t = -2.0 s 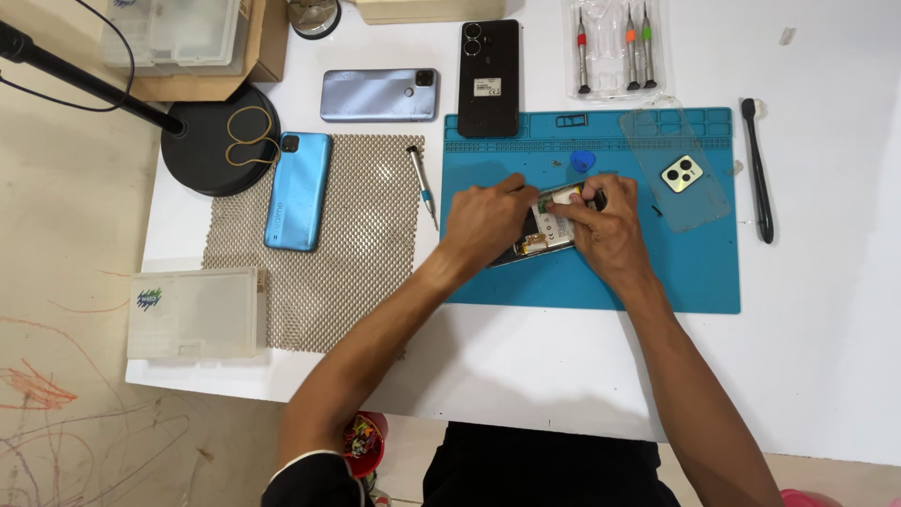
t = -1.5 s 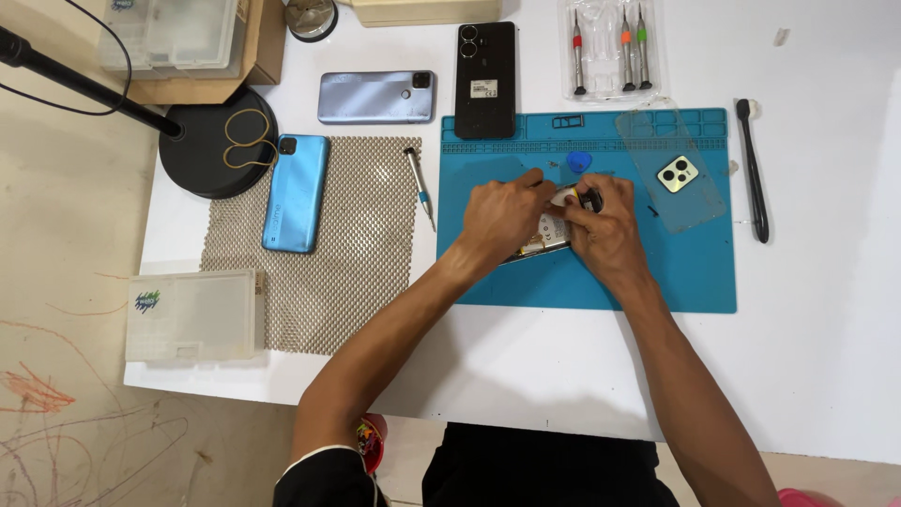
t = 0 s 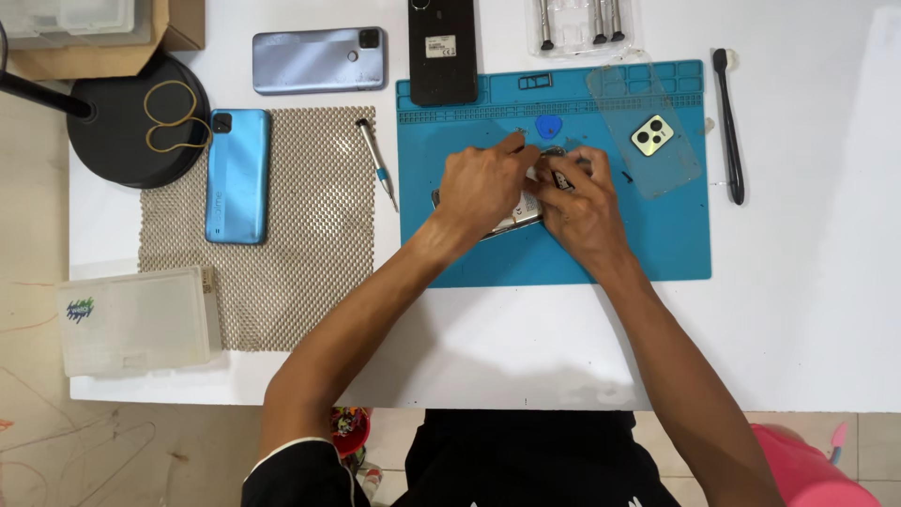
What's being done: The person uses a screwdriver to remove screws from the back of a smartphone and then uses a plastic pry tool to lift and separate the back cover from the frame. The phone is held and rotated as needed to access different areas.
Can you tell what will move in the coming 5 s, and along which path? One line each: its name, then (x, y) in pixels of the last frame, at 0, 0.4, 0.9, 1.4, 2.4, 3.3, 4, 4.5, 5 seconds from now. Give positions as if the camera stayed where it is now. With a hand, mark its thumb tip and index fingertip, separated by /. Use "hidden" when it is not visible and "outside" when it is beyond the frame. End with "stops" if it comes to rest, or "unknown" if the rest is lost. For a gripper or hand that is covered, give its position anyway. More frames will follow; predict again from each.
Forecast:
left hand: (514, 166)/(524, 157) (509, 170)/(517, 166) (498, 178)/(508, 170) (498, 180)/(510, 171) (506, 181)/(515, 170) (508, 174)/(525, 164) (505, 179)/(521, 168) (502, 182)/(516, 170) (504, 171)/(512, 158)
right hand: (543, 193)/(524, 183) (545, 190)/(531, 185) (544, 185)/(525, 182) (542, 191)/(527, 183) (544, 186)/(526, 180) (543, 189)/(527, 182) (545, 184)/(526, 182) (543, 186)/(525, 182) (545, 178)/(548, 168)

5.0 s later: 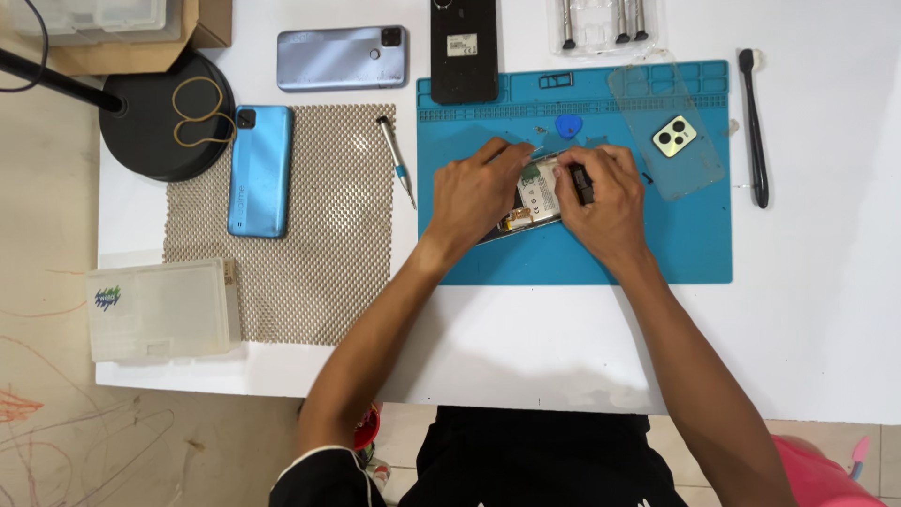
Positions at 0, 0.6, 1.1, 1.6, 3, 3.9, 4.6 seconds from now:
left hand: (517, 163)/(525, 150) (519, 162)/(519, 151) (520, 162)/(520, 148) (510, 173)/(511, 162) (517, 167)/(519, 167) (525, 171)/(540, 155) (533, 173)/(539, 158)
right hand: (558, 170)/(561, 160) (551, 162)/(552, 163) (552, 162)/(562, 161) (559, 130)/(564, 130) (569, 165)/(585, 131) (559, 167)/(583, 149) (559, 168)/(591, 141)

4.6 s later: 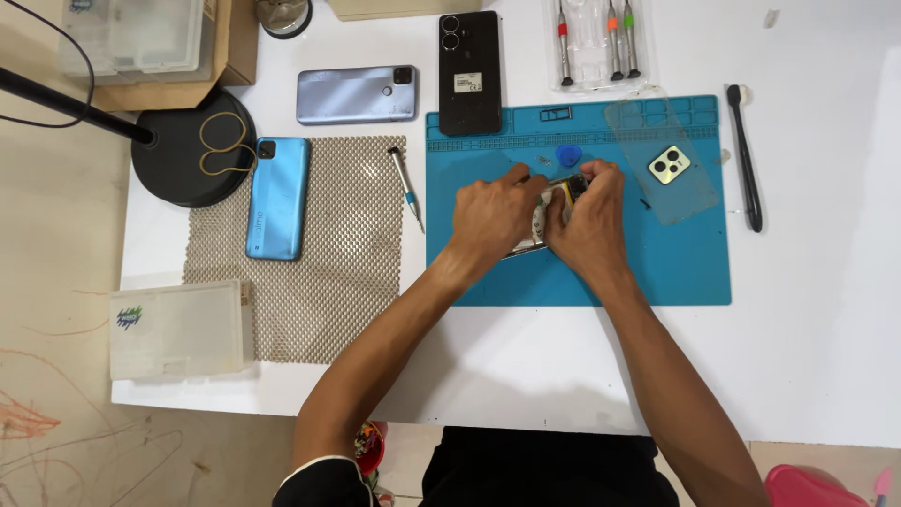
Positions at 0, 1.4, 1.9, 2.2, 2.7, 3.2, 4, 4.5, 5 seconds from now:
left hand: (531, 201)/(537, 187) (529, 193)/(532, 191) (532, 193)/(535, 190) (553, 193)/(554, 183) (535, 193)/(537, 190) (550, 194)/(556, 182) (535, 188)/(537, 178) (527, 201)/(531, 188) (535, 189)/(541, 187)
right hand: (556, 196)/(585, 171) (555, 196)/(582, 177) (554, 197)/(581, 180) (550, 206)/(583, 182) (556, 196)/(583, 180) (556, 199)/(584, 180) (572, 169)/(574, 166) (574, 172)/(575, 172) (559, 194)/(572, 169)

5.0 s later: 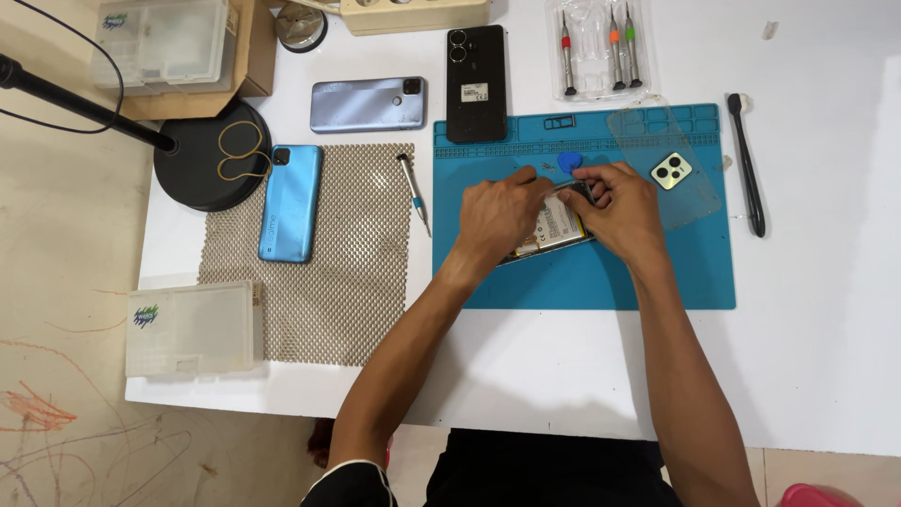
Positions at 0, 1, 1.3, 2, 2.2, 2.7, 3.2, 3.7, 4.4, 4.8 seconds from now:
left hand: (538, 194)/(544, 191) (536, 194)/(543, 190) (533, 197)/(546, 189) (539, 203)/(555, 188) (549, 187)/(557, 181) (544, 192)/(545, 186) (553, 188)/(554, 185) (555, 188)/(562, 182) (558, 183)/(560, 184) (570, 184)/(582, 182)
right hand: (562, 198)/(574, 175) (563, 198)/(572, 179) (564, 198)/(571, 180) (565, 197)/(572, 178) (566, 195)/(573, 175) (580, 174)/(581, 173) (582, 190)/(587, 170) (585, 194)/(602, 166) (583, 192)/(587, 188) (582, 194)/(591, 189)

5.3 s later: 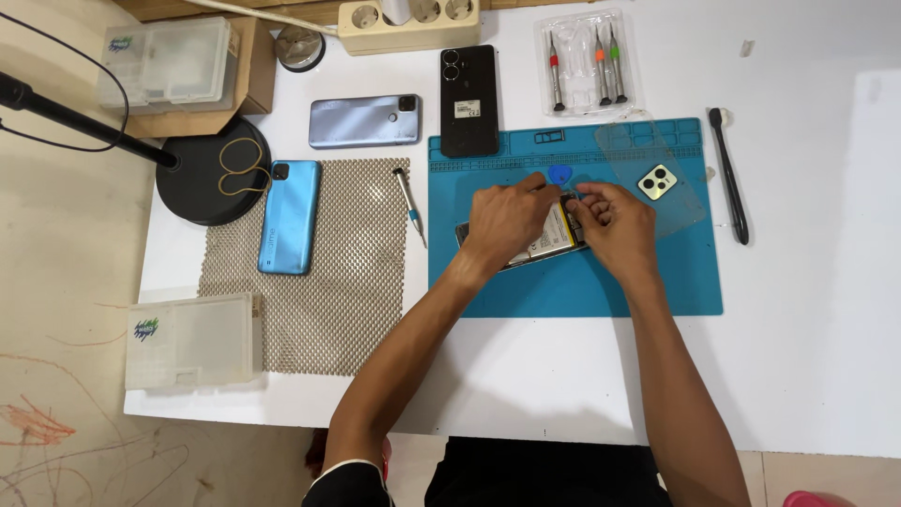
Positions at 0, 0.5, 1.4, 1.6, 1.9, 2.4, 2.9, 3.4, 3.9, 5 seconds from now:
left hand: (546, 199)/(553, 193) (552, 196)/(560, 194) (548, 204)/(561, 195) (550, 203)/(562, 195) (545, 204)/(556, 195) (547, 208)/(561, 196) (544, 206)/(555, 197) (548, 202)/(554, 197) (526, 193)/(531, 183) (448, 215)/(453, 213)
right hand: (573, 207)/(579, 191) (569, 203)/(578, 190) (574, 204)/(586, 190) (571, 205)/(585, 191) (573, 205)/(585, 189) (572, 205)/(584, 190) (573, 205)/(588, 190) (572, 203)/(587, 188) (571, 201)/(574, 192) (505, 272)/(510, 217)

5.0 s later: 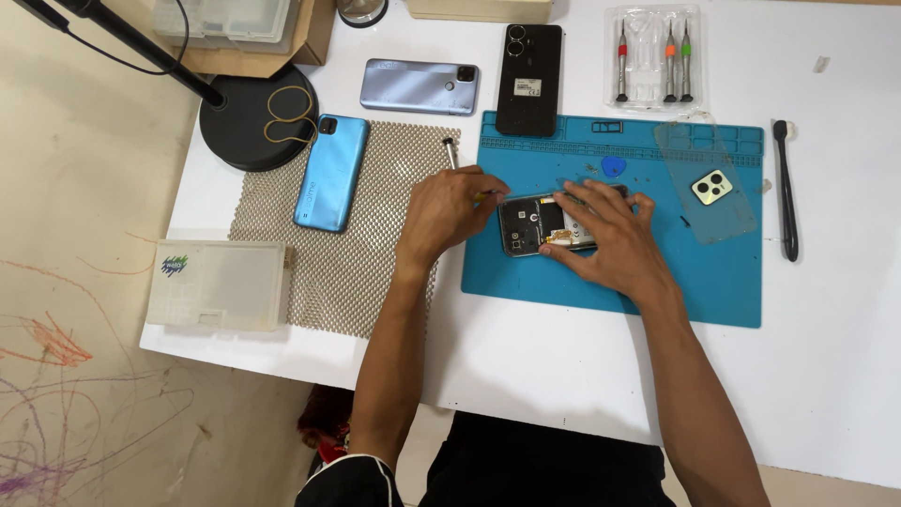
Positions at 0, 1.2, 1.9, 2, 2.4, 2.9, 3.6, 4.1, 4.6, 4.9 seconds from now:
left hand: (497, 194)/(501, 193) (497, 196)/(497, 200) (506, 196)/(504, 202) (528, 194)/(527, 198) (521, 193)/(519, 199) (537, 193)/(538, 195) (530, 195)/(526, 198) (536, 196)/(537, 200) (547, 191)/(546, 199) (575, 217)/(562, 196)
right hand: (545, 260)/(558, 205) (547, 268)/(562, 211) (548, 268)/(564, 214) (550, 268)/(562, 217) (551, 271)/(559, 220) (551, 269)/(559, 221) (552, 271)/(559, 225) stops

